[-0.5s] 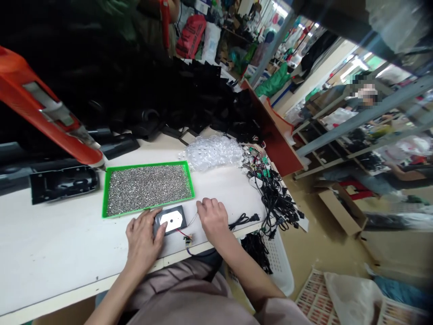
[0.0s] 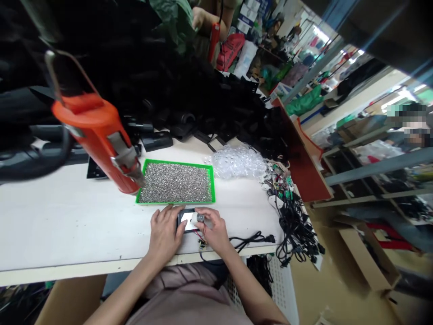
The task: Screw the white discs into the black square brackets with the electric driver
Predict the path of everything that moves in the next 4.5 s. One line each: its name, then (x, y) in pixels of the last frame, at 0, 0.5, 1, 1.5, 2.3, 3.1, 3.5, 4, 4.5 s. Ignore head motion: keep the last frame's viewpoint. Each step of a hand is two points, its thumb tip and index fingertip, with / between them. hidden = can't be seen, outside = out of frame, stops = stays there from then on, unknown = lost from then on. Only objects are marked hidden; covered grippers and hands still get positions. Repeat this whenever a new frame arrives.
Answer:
orange electric screwdriver: (103, 140) (103, 140) (193, 131) (215, 154) (225, 170) (225, 170) (257, 180) (236, 201) (227, 202)
left hand: (184, 220)/(184, 208) (180, 221)/(185, 207) (176, 187)/(173, 178) (175, 182)/(174, 181) (181, 193)/(178, 196) (177, 192)/(182, 191) (177, 194)/(181, 190) (186, 208)/(190, 202) (191, 215)/(195, 210)
right hand: (195, 223)/(197, 214) (186, 224)/(187, 215) (202, 154)/(193, 130) (196, 173)/(183, 147) (195, 172)/(186, 176) (192, 170)/(187, 171) (231, 183)/(221, 166) (212, 208)/(211, 190) (199, 211)/(200, 194)

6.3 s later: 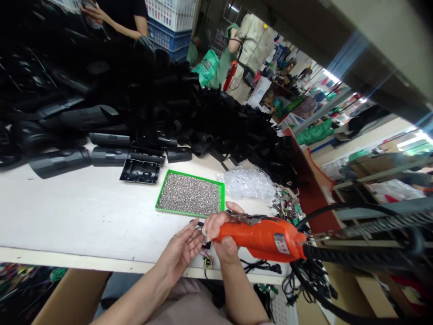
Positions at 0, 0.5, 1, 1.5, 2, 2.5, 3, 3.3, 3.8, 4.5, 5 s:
orange electric screwdriver: (260, 239) (255, 228) (243, 229) (250, 214) (259, 193) (244, 191) (255, 200) (257, 200) (251, 198) (239, 212) (227, 214)
black square bracket: (204, 240) (204, 240) (204, 240) (204, 230) (200, 233) (200, 233) (200, 233) (200, 233) (199, 235) stops
left hand: (197, 228)/(198, 222) (190, 196)/(188, 192) (193, 207)/(193, 204) (196, 235)/(200, 232) (195, 199)/(194, 199) (195, 208)/(193, 210) (188, 213)/(187, 212) (189, 195)/(191, 192) (195, 221)/(197, 221) (193, 248)/(197, 246) (192, 248)/(199, 245)
right hand: (228, 239)/(224, 209) (234, 230)/(233, 208) (214, 234)/(214, 224) unknown

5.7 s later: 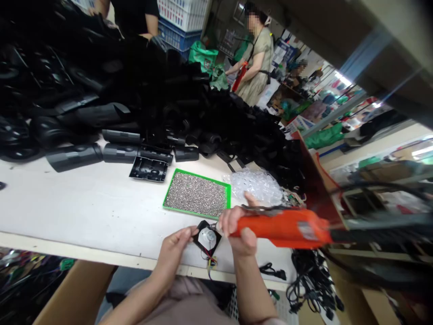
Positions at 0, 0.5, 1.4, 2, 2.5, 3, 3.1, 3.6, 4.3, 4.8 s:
orange electric screwdriver: (281, 227) (258, 244) (266, 248) (269, 223) (241, 219) (241, 225) (238, 226) (247, 207) (258, 183) (215, 131)
black square bracket: (206, 238) (206, 238) (206, 238) (205, 239) (205, 237) (204, 236) (204, 236) (200, 229) (209, 237) (205, 235)
left hand: (193, 232)/(197, 231) (190, 230)/(197, 228) (195, 232)/(200, 236) (200, 256)/(203, 250) (197, 251)/(207, 242) (198, 250)/(208, 242) (198, 250)/(208, 242) (197, 248)/(205, 244) (199, 248)/(204, 239) (205, 248)/(206, 222)
right hand: (238, 229)/(234, 203) (221, 246)/(223, 218) (228, 252)/(230, 219) (237, 229)/(236, 208) (213, 224)/(210, 212) (208, 229)/(209, 217) (207, 229)/(208, 213) unknown

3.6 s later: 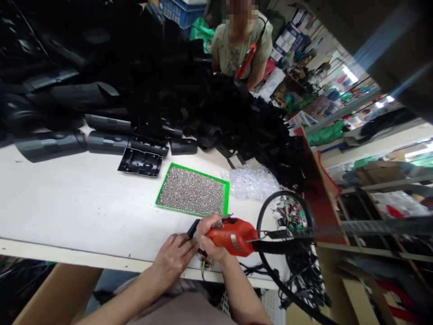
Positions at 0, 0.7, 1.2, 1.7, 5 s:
orange electric screwdriver: (277, 253) (336, 238) (347, 199) stops
black square bracket: (196, 232) (204, 241) (199, 236) (208, 243) hidden
white disc with motor and power cord: (199, 237) (205, 240) (203, 238) (230, 239) hidden
left hand: (192, 251)/(200, 246) (193, 251)/(200, 241) (200, 249)/(202, 222) (210, 247)/(211, 225) (228, 234)/(232, 223)

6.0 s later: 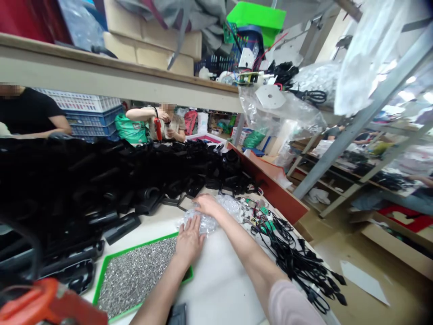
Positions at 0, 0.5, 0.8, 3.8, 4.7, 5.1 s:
clear plastic lens: hidden (218, 253) (180, 318) hidden hidden hidden
left hand: (201, 232)/(200, 216) (195, 255)/(201, 247) (178, 314)/(180, 304) (229, 286)/(242, 273) (234, 209)/(239, 203) (233, 205)/(235, 204)
right hand: (190, 197)/(191, 194) (218, 239)/(212, 254) (186, 291)/(186, 312) (289, 262)/(287, 247) (295, 231)/(286, 228) (302, 218)/(292, 226)

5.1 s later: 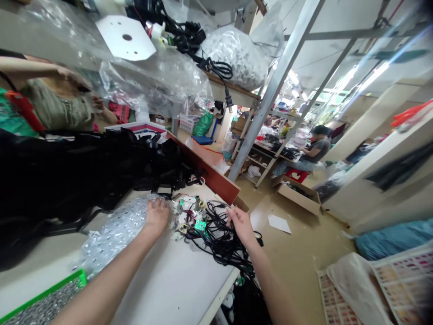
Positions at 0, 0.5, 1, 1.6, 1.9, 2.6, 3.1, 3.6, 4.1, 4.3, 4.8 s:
white disc with motor and power cord: hidden (191, 208) outside outside outside outside outside outside outside outside outside
right hand: (228, 209)/(222, 217) (232, 156)/(217, 162) (185, 252)/(190, 263) outside outside outside outside outside outside outside outside

